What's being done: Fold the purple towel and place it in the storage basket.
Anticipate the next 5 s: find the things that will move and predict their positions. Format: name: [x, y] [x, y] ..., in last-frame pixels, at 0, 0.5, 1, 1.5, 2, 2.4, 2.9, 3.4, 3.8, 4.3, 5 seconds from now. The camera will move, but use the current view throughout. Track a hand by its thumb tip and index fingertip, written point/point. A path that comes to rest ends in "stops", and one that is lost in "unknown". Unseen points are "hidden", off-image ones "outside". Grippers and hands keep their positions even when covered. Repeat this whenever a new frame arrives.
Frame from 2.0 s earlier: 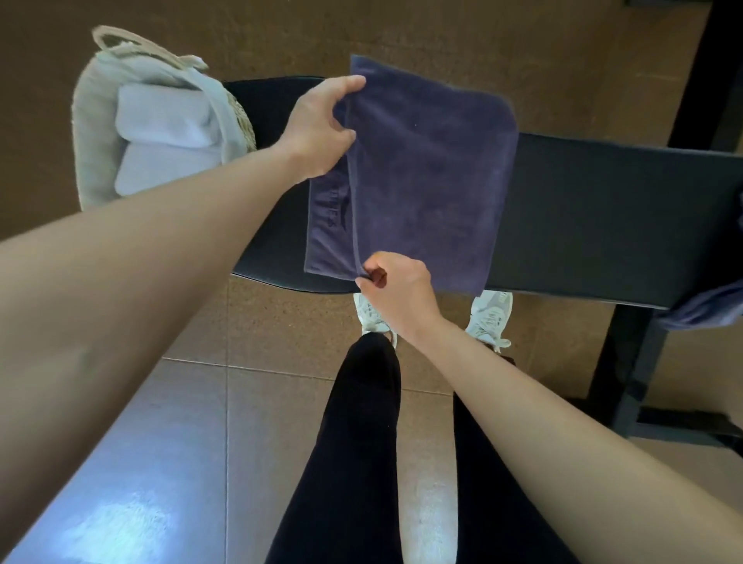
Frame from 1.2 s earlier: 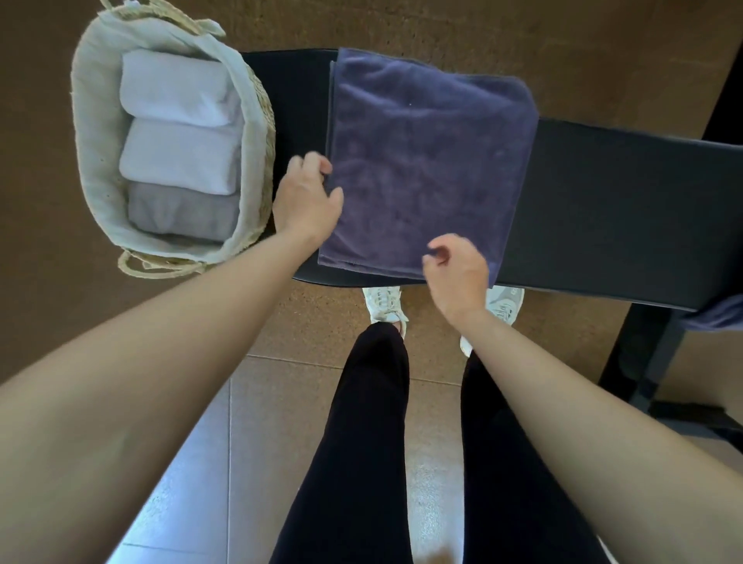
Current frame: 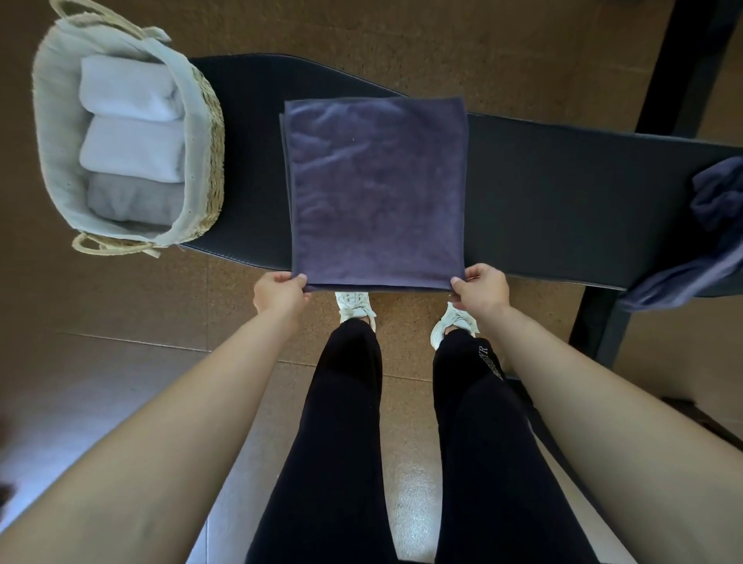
purple towel: [377, 193] [378, 179] [376, 166] [388, 157] [387, 177] [415, 194] [367, 195] [364, 200] [371, 202] [373, 196] [372, 212]
left hand: [301, 277]/[290, 274] [298, 269]/[296, 238] [284, 152]/[286, 154] [331, 150]/[325, 120] [388, 217]/[386, 153] [416, 233]/[411, 174] [333, 205]/[340, 194] [324, 207]/[320, 194] [361, 233]/[364, 177] [379, 229]/[350, 170] [361, 209]/[341, 190]
right hand: [458, 281]/[459, 279] [454, 234]/[456, 213] [467, 139]/[464, 144] [447, 136]/[480, 118] [456, 184]/[467, 179] [467, 193]/[481, 175] [367, 201]/[374, 168] [347, 223]/[346, 170] [393, 217]/[418, 181] [391, 231]/[403, 197] [392, 250]/[383, 216]

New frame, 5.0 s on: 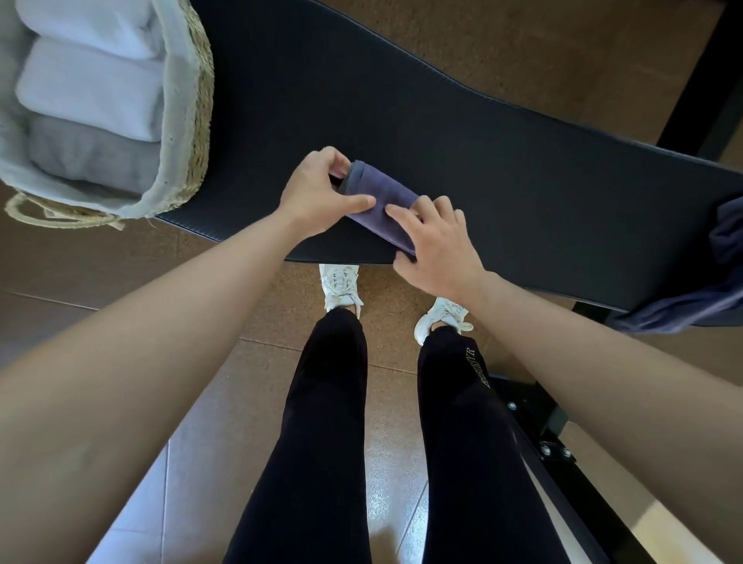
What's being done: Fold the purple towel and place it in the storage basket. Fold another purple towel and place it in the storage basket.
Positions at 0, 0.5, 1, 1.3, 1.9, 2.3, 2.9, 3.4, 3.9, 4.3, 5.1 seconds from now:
purple towel: [385, 207] [378, 224] [262, 196] [98, 140] [72, 144] [101, 163] [108, 169] [93, 157] stops
purple towel: [714, 279] [714, 279] [714, 279] [714, 279] [714, 279] [714, 279] [714, 279] [714, 279] [714, 279] [714, 279] outside
left hand: [373, 202]/[351, 175] [356, 238]/[351, 202] [212, 189]/[206, 172] [23, 127]/[13, 118] outside [48, 165]/outside [60, 171]/[38, 130] [28, 159]/[20, 131] [255, 199]/[270, 191] [518, 225]/[528, 223] [713, 279]/[740, 256]
right hand: [402, 251]/[396, 211] [397, 255]/[410, 224] [294, 237]/[297, 197] [154, 161]/[133, 94] [90, 176]/[65, 96] [134, 184]/[90, 127] [142, 186]/[99, 158] [132, 184]/[102, 139] [333, 210]/[333, 198] [618, 277]/[627, 282] [739, 312]/[730, 311]

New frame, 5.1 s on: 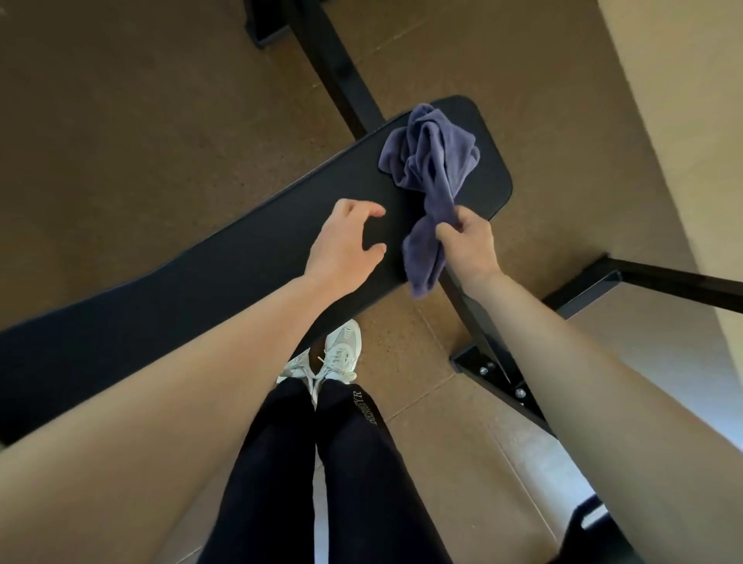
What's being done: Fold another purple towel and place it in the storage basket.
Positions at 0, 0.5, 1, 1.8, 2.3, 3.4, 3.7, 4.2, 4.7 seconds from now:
purple towel: [430, 180] [428, 235] [416, 260] [303, 281] [170, 359] [162, 338] [192, 323] stops
left hand: [381, 243]/[383, 212] [406, 312]/[405, 222] [377, 268]/[382, 271] [210, 323]/[231, 305] outside [56, 482]/[67, 462] [163, 457]/[147, 428] [205, 443]/[184, 402] [193, 424]/[187, 413]
right hand: [440, 232]/[439, 234] [442, 238]/[419, 248] [414, 295]/[397, 282] [266, 331]/[226, 292] [175, 354]/[174, 350] [301, 346]/[304, 338] [296, 365]/[296, 332] [311, 349]/[293, 307] [368, 290]/[386, 278]

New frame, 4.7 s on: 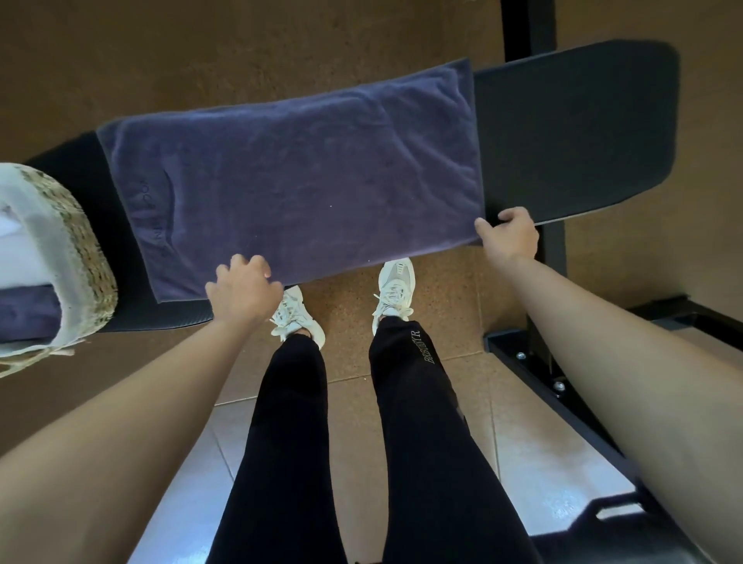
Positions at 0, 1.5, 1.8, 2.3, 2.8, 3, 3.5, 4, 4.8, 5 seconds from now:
purple towel: [304, 186] [379, 194] [348, 191] [250, 188] [211, 186] [206, 186] [220, 191] [224, 193] [262, 219] [267, 236]
left hand: [268, 283]/[264, 273] [455, 129]/[463, 131] [421, 85]/[446, 86] [250, 113]/[257, 93] [114, 125]/[117, 87] [94, 134]/[97, 96] [155, 237]/[132, 216] [153, 278]/[150, 289] [232, 326]/[229, 330] [228, 342]/[222, 345]
right hand: [481, 221]/[501, 217] [491, 251]/[489, 248] [481, 235]/[483, 233] [302, 276]/[311, 269] [150, 285]/[153, 279] [138, 282]/[139, 275] [270, 244]/[290, 224] [317, 255]/[324, 258] [374, 276]/[374, 270] [379, 289]/[383, 276]

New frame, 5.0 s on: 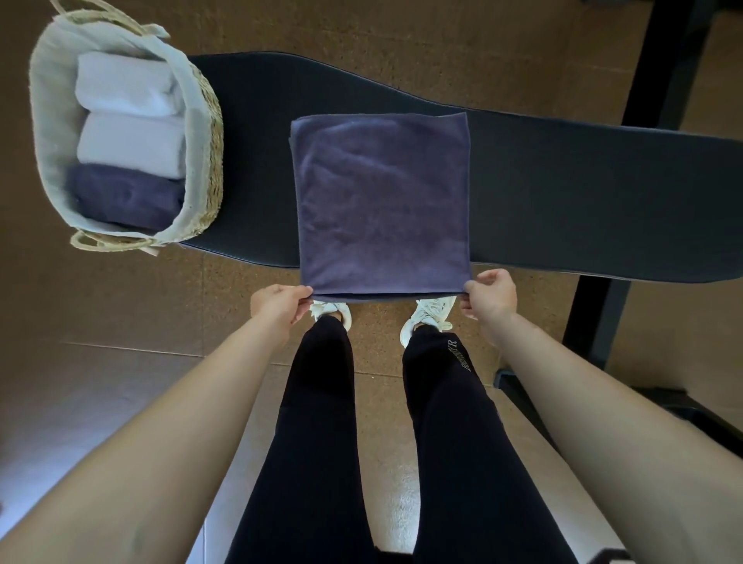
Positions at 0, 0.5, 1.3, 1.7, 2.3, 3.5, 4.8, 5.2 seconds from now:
purple towel: [383, 206] [379, 174] [382, 167] [383, 165] [361, 163] [348, 173] [350, 191] [349, 205]
left hand: [310, 292]/[302, 294] [282, 198]/[286, 194] [371, 194]/[375, 145] [383, 202]/[374, 122] [323, 160]/[321, 135] [336, 195]/[342, 145] [296, 153]/[303, 127] [340, 210]/[332, 175]
right hand: [473, 289]/[479, 279] [475, 171]/[466, 170] [443, 180]/[468, 165] [440, 164]/[449, 159] [383, 158]/[391, 129] [374, 203]/[379, 181] [396, 209]/[374, 196] [374, 228]/[376, 213]

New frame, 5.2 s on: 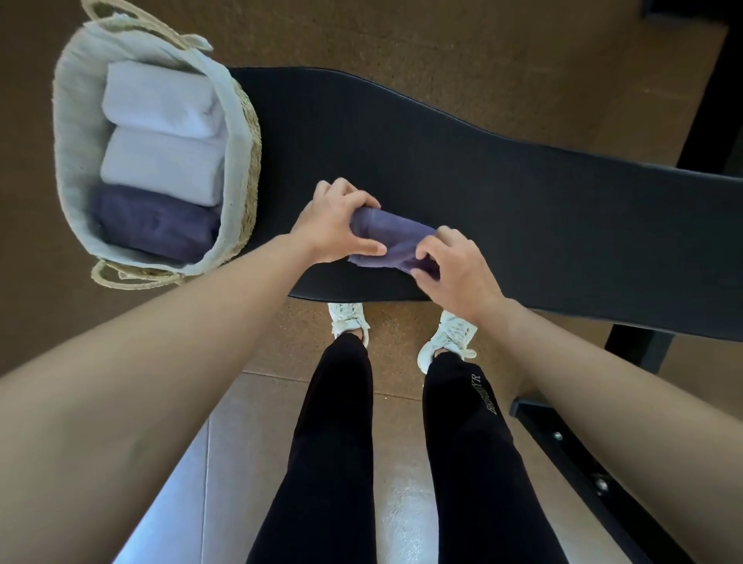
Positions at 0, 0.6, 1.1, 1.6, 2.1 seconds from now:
purple towel: [392, 241] [380, 256] [163, 173] [150, 165] [156, 158]
left hand: [384, 249]/[376, 208] [367, 278]/[359, 242] [123, 166]/[68, 124] [120, 180]/[113, 142] [167, 241]/[126, 147]
right hand: [420, 271]/[423, 255] [400, 266]/[402, 244] [209, 184]/[191, 128] [194, 195]/[192, 169] [197, 238]/[173, 169]

